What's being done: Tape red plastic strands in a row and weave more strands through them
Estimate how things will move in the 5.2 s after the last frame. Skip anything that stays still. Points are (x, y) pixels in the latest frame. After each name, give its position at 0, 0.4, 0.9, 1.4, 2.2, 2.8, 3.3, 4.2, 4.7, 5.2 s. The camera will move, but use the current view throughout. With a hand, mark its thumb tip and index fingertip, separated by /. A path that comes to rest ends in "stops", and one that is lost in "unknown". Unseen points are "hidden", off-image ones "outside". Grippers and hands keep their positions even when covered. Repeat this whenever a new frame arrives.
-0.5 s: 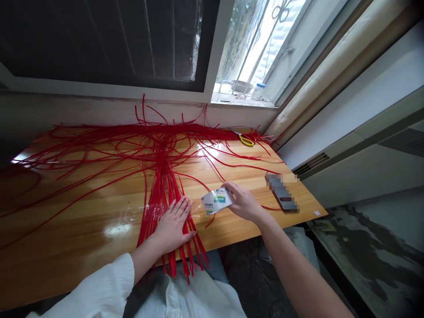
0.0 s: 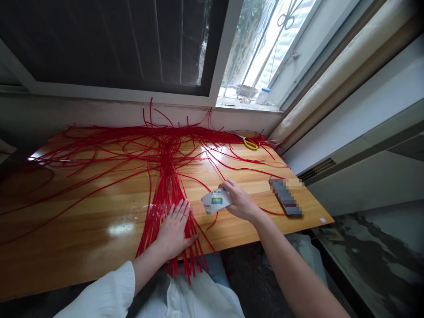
left hand: (197, 235)/(191, 206) (194, 234)/(189, 207) (195, 247)/(207, 227) (182, 226)/(188, 207) (186, 222)/(191, 203) (181, 216)/(191, 208) (185, 218)/(191, 202) (193, 218)/(192, 204) (194, 220)/(193, 202) (190, 222)/(192, 201)

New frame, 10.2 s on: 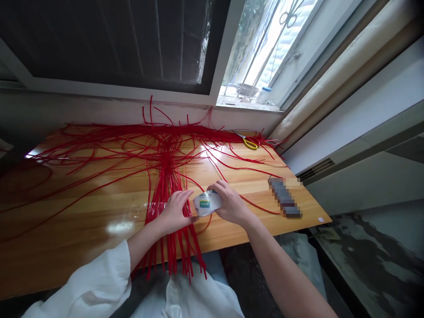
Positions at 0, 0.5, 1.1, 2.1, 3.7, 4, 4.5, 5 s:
roll of clear tape: (207, 203) (199, 202) (194, 203) (197, 201) hidden (207, 205) (210, 205) (223, 202)
left hand: (198, 219)/(196, 192) (208, 215)/(204, 208) (186, 204)/(193, 201) (188, 199)/(191, 202) unknown
right hand: (217, 205)/(207, 194) (207, 204)/(197, 191) (210, 201)/(212, 201) (204, 228)/(200, 225) (204, 228)/(205, 227) (217, 208)/(216, 189) (222, 206)/(214, 193) (237, 201)/(229, 188)

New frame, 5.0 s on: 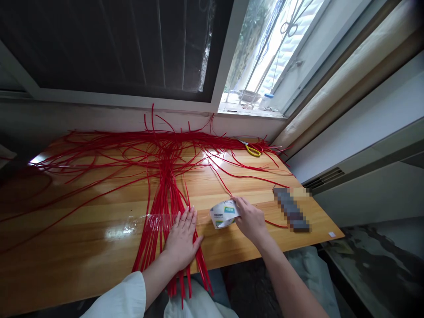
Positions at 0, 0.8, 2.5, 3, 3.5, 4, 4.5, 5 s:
roll of clear tape: (225, 214) (218, 215) hidden (207, 215) (205, 211) stops
yellow and red scissors: (252, 148) (252, 148) hidden (272, 213) (229, 280) (220, 263) (244, 258) (249, 180)
left hand: (201, 235)/(197, 213) (202, 249)/(206, 225) unknown
right hand: (239, 213)/(230, 199) (229, 215)/(223, 203) unknown

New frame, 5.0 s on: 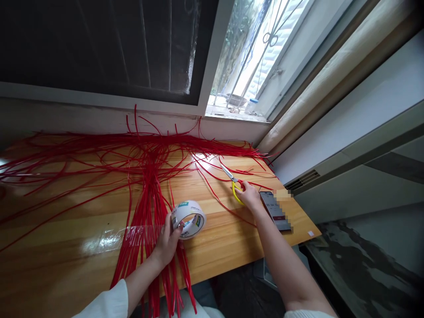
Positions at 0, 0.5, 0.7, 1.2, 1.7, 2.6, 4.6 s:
roll of clear tape: (187, 220) (189, 219) (189, 218) (208, 207) (207, 194) (179, 228) (244, 155)
left hand: (181, 221)/(180, 212) (183, 220)/(182, 214) (184, 219)/(181, 213) (188, 243)/(187, 216) (180, 213)/(180, 214) unknown
right hand: (234, 188)/(239, 186) (231, 188)/(234, 181) (199, 226)/(203, 196) (209, 206)/(211, 202) (202, 198)/(199, 195) (181, 205)/(180, 193) (231, 151)/(231, 150)

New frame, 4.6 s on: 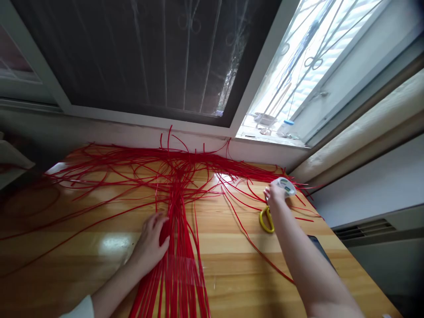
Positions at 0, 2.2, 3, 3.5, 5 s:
roll of clear tape: (283, 188) (292, 194) stops
bunch of red plastic strands: (178, 252) (169, 260) (171, 265) (182, 276) (171, 300)
strip of clear tape: (178, 269) (162, 272) (170, 282) (175, 294) outside
left hand: (171, 234)/(169, 219) (122, 251)/(118, 247) (130, 266)/(126, 277) (143, 262)/(140, 268) (113, 297)/(104, 305)
right hand: (265, 180)/(264, 179) (216, 259)/(220, 262) (221, 270)/(220, 272) (208, 261)/(201, 256) (204, 293)/(212, 288)

